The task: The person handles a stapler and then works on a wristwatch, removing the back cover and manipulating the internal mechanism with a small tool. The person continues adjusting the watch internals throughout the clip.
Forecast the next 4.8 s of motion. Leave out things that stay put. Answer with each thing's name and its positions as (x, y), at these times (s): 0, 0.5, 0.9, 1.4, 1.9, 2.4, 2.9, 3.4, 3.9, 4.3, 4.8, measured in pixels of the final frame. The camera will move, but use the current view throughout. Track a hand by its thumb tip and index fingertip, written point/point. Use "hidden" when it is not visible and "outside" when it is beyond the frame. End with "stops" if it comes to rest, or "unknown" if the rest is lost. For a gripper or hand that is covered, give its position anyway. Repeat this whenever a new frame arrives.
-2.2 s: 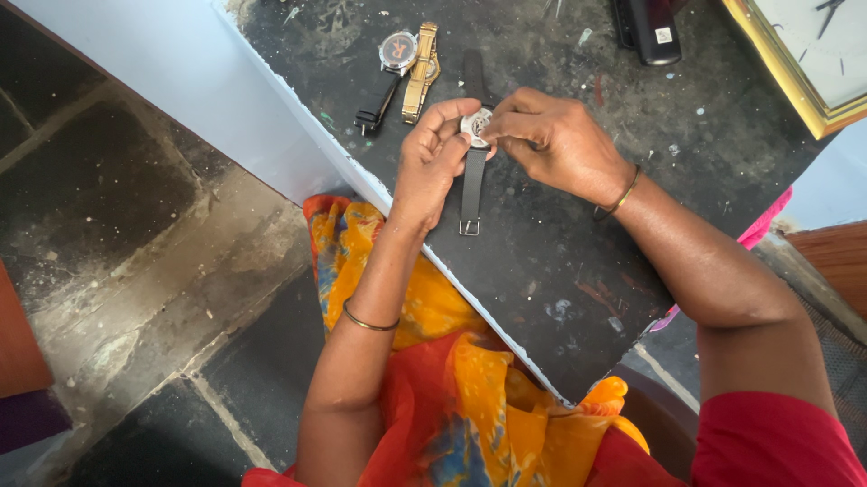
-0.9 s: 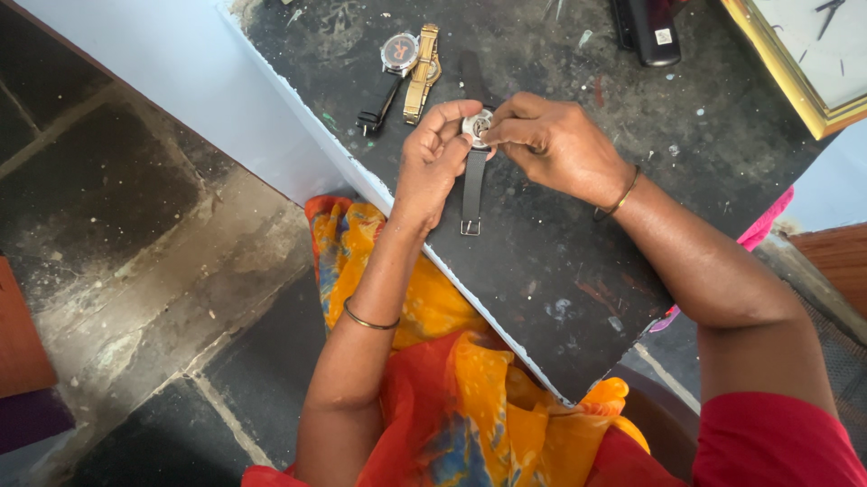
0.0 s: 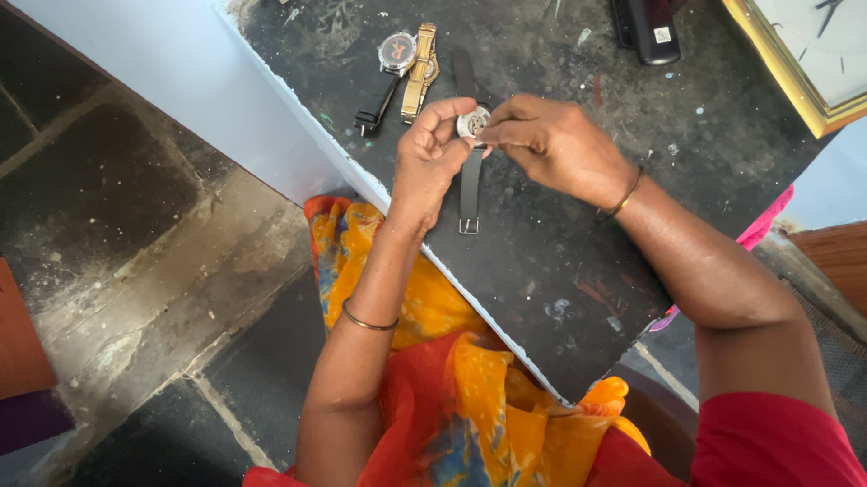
left hand: (472, 138)/(472, 104) (475, 142)/(479, 108) stops
right hand: (501, 148)/(481, 136) (499, 135)/(495, 120) (500, 138)/(496, 126) (497, 138)/(495, 126) (498, 138)/(496, 127) (495, 135)/(494, 125) (495, 136)/(494, 125) (497, 138)/(492, 127) (500, 143)/(491, 133) (496, 147)/(495, 135) (496, 138)/(493, 127)

